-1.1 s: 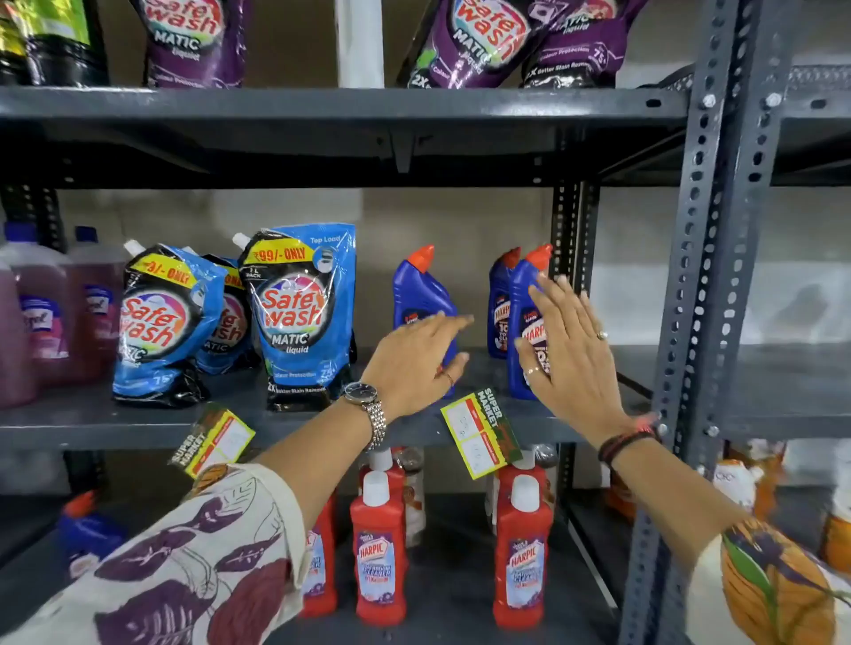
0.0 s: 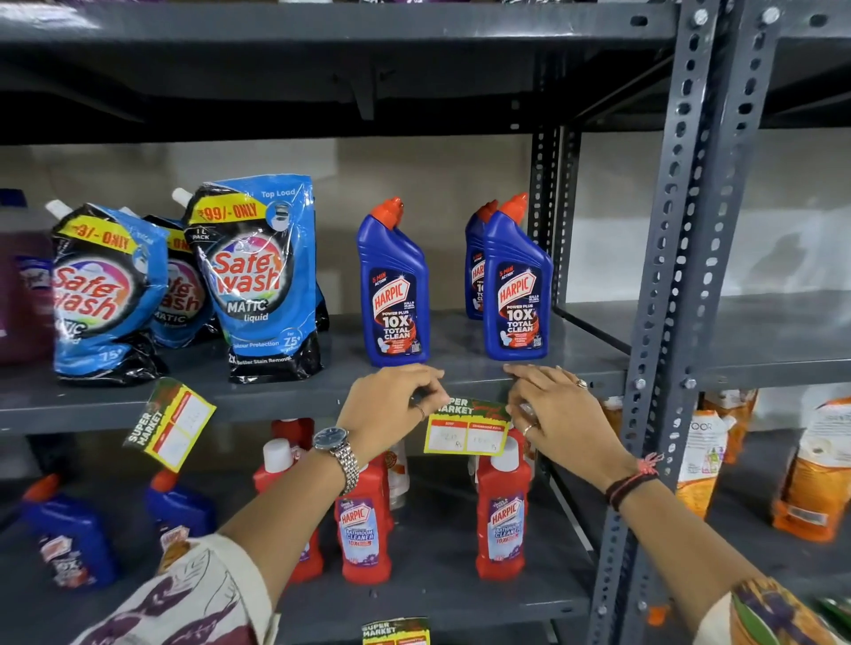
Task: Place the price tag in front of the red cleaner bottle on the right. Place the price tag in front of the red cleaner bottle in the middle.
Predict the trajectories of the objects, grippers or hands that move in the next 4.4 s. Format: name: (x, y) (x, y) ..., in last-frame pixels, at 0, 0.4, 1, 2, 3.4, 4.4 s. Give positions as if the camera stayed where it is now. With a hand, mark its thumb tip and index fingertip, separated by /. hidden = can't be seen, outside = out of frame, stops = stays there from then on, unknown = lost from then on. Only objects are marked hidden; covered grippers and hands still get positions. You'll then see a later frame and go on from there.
yellow supermarket price tag: (467, 427) (471, 412) (473, 412) (457, 413) stops
yellow supermarket price tag: (172, 423) (172, 423) (172, 423) (172, 423) (137, 458) (129, 430)
left hand: (447, 395)/(442, 393) (448, 386)/(443, 384) (464, 385)/(439, 370) (146, 395)/(150, 384) (111, 436)/(108, 434) (139, 407)/(110, 394)
right hand: (508, 411)/(508, 396) (509, 394)/(514, 384) (477, 389)/(508, 368) (290, 375)/(298, 366) (183, 434)/(188, 439) (153, 406)/(184, 388)

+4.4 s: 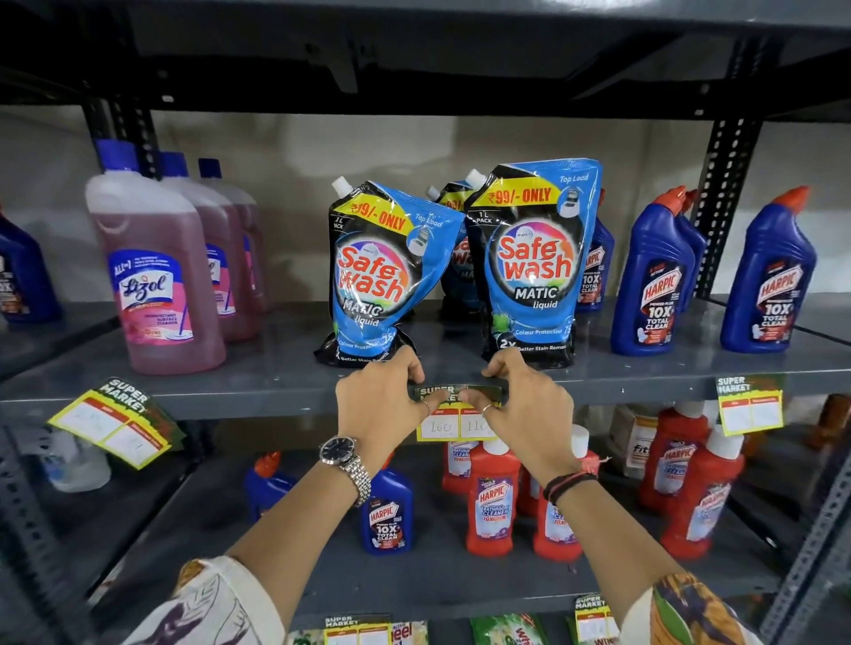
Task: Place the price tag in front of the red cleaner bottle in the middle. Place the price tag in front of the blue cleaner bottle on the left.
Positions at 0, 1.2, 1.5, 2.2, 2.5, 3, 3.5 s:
yellow supermarket price tag: (456, 414) (401, 418) stops
yellow supermarket price tag: (116, 422) (138, 428) (151, 424) (173, 445) (168, 428) stops
left hand: (447, 391)/(416, 377) (106, 384)/(118, 380) (103, 379)/(108, 378) (106, 424)/(114, 417) (101, 407)/(109, 399) (119, 395)/(115, 388) (107, 402)/(98, 383)
right hand: (460, 390)/(492, 373) (166, 447)/(179, 439) (172, 439)/(178, 436) (191, 424)/(187, 421) (182, 405)/(189, 410) (154, 400)/(187, 388) (202, 397)/(188, 393)

